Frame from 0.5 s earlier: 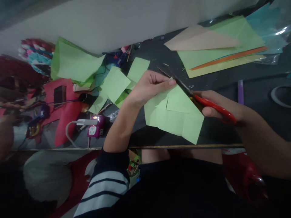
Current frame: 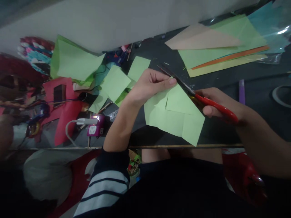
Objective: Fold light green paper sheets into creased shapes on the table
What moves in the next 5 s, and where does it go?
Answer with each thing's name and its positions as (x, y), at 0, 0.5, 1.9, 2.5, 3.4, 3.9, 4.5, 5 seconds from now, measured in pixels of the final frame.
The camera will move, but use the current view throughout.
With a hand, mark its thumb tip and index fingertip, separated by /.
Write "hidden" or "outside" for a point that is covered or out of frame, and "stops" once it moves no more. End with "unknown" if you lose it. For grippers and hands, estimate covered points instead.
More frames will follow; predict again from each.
red and yellow scissors: (196, 98) (204, 76) (211, 76) stops
right hand: (199, 112)/(201, 108) (193, 80)/(208, 83) (177, 101)/(173, 99) (177, 102)/(171, 100) (176, 103)/(168, 98) (177, 102)/(172, 103) (176, 102)/(170, 101) (176, 102)/(169, 102)

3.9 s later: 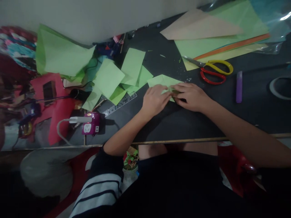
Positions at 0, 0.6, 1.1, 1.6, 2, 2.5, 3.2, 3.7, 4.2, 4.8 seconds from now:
light green folded paper sheet: (166, 85) (165, 86) (164, 86) (165, 86) (161, 84) (161, 85) (178, 88) (173, 86) (171, 83) (172, 82)
left hand: (168, 96)/(170, 92) (170, 106)/(171, 104) (170, 106)/(173, 104) (170, 107)/(174, 103) (168, 108)/(174, 103) (158, 103)/(158, 90) (167, 102)/(169, 91) (165, 98)/(168, 89) (170, 103)/(171, 90) (171, 102)/(170, 89)
right hand: (174, 97)/(169, 98) (173, 97)/(166, 96) (173, 97)/(166, 97) (173, 97)/(166, 96) (175, 100)/(166, 96) (174, 105)/(167, 96) (164, 112)/(166, 102) (165, 109)/(164, 103) (176, 97)/(167, 90) (171, 103)/(167, 94)

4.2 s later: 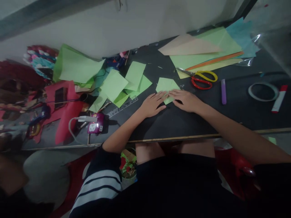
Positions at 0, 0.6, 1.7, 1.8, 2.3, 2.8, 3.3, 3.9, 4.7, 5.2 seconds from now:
light green folded paper sheet: (167, 89) (168, 88) (176, 87) (177, 87) (181, 87) (174, 85) (171, 104) (177, 98) (172, 92) (159, 86)
left hand: (166, 106)/(168, 95) (167, 105)/(167, 94) (174, 86)/(168, 88) (175, 87)/(169, 89) (177, 86)/(173, 89) (166, 85)/(164, 86) (180, 85)/(172, 73) (179, 76)/(170, 84) (163, 75)/(163, 77) (144, 69)/(145, 72)
right hand: (172, 101)/(164, 95) (168, 106)/(164, 99) (177, 78)/(178, 85) (178, 79)/(179, 85) (183, 77)/(183, 86) (199, 70)/(205, 75) (171, 89)/(186, 94) (178, 78)/(176, 81) (176, 76)/(181, 78) (189, 75)/(190, 66)

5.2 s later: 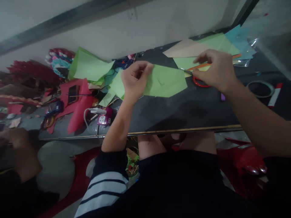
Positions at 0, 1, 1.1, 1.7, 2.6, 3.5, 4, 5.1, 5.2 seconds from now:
light green folded paper sheet: (164, 81) (169, 92) (169, 92) stops
left hand: (151, 64)/(151, 69) (164, 102)/(167, 97) (164, 101)/(167, 96) (161, 99)/(167, 96) (161, 99)/(168, 97) (158, 100)/(165, 104) (163, 105)/(167, 104) (174, 108)/(176, 98) (176, 108)/(177, 98)
right hand: (191, 73)/(191, 65) (174, 100)/(171, 103) (174, 100)/(173, 101) (173, 96)/(172, 95) (173, 94)/(168, 94) (173, 95)/(168, 95) (175, 93)/(172, 90) (176, 94)/(174, 94) (176, 95)/(174, 95)

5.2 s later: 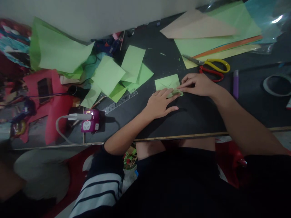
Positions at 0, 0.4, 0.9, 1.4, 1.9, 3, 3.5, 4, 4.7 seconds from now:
left hand: (178, 109)/(178, 94) (182, 109)/(178, 93) (182, 106)/(176, 93) (182, 103)/(177, 91) (177, 109)/(174, 96) (178, 111)/(176, 94) (162, 94)/(166, 88) (161, 95)/(166, 87) (164, 96)/(166, 87)
right hand: (178, 91)/(175, 90) (177, 91)/(174, 91) (176, 93)/(175, 92) (178, 94)/(175, 93) (176, 94)/(173, 91) (177, 94)/(174, 91) (177, 95)/(163, 91) stops

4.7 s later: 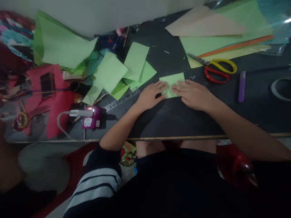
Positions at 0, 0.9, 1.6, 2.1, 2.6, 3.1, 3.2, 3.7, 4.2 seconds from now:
left hand: (166, 96)/(169, 86) (168, 103)/(168, 86) (167, 105)/(164, 98) (158, 92)/(158, 91) (170, 114)/(168, 95) (171, 113)/(169, 94) (170, 112)/(169, 94) (167, 91)/(167, 91) (168, 99)/(173, 93)
right hand: (179, 95)/(166, 90) (174, 107)/(167, 91) (173, 103)/(166, 89) (174, 103)/(166, 89) (173, 108)/(166, 91) (177, 107)/(173, 95) (178, 105)/(174, 96) (178, 101)/(171, 94) (175, 105)/(170, 92)

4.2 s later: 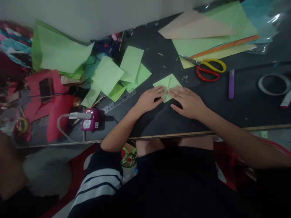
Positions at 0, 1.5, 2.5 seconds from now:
left hand: (164, 99)/(168, 93) (161, 93)/(163, 96) (159, 94)/(162, 93)
right hand: (171, 104)/(165, 92) (163, 95)/(166, 88) (166, 93)/(161, 87)

